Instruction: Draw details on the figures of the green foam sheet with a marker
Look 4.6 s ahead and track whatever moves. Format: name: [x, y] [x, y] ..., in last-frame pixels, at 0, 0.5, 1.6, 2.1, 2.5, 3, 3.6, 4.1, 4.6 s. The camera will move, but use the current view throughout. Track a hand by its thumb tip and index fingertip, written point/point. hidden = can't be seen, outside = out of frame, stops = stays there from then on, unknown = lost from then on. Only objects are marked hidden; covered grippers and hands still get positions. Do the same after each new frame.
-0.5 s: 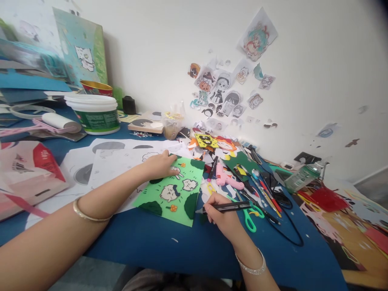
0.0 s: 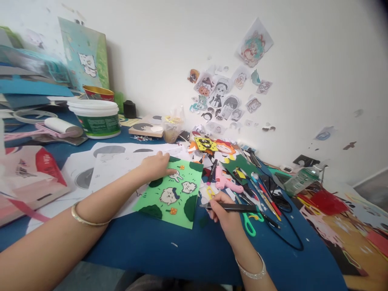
green foam sheet with cartoon figures: [172, 193] [180, 194] [176, 189] [176, 188] [177, 189] [176, 189] [177, 188] [176, 188] [173, 161]
black marker pen: [229, 207] [225, 208] [207, 201] [209, 201] [208, 199] [212, 195] [213, 195] [211, 195] [232, 197]
left hand: [177, 170]/[169, 160] [183, 176]/[174, 170] [178, 173]/[178, 168] [178, 173]/[178, 168] [178, 173]/[179, 167] [178, 173]/[179, 167] [178, 173]/[180, 168] [178, 173]/[179, 168] [173, 143]/[174, 143]
right hand: [210, 200]/[213, 209] [206, 198]/[204, 197] [186, 204]/[194, 209] [188, 201]/[195, 207] [187, 200]/[195, 205] [194, 197]/[201, 203] [196, 194]/[203, 201] [193, 194]/[200, 201] [216, 183]/[209, 181]

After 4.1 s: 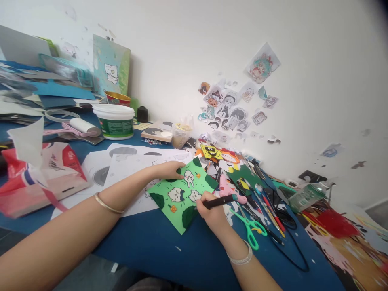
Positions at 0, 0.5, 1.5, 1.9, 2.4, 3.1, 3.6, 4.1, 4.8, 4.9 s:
green foam sheet with cartoon figures: [182, 192] [182, 166] [186, 163] [194, 157] [172, 184] [171, 195] stops
black marker pen: [216, 202] [237, 206] [238, 174] [238, 162] [230, 195] [211, 213] [212, 218] stops
left hand: [185, 178]/[186, 173] [184, 149]/[184, 148] [181, 144]/[184, 144] [182, 157]/[185, 154] [164, 166]/[169, 163] [190, 178]/[187, 176] [191, 186]/[189, 178] stops
right hand: [198, 200]/[205, 208] [222, 191]/[215, 188] unknown

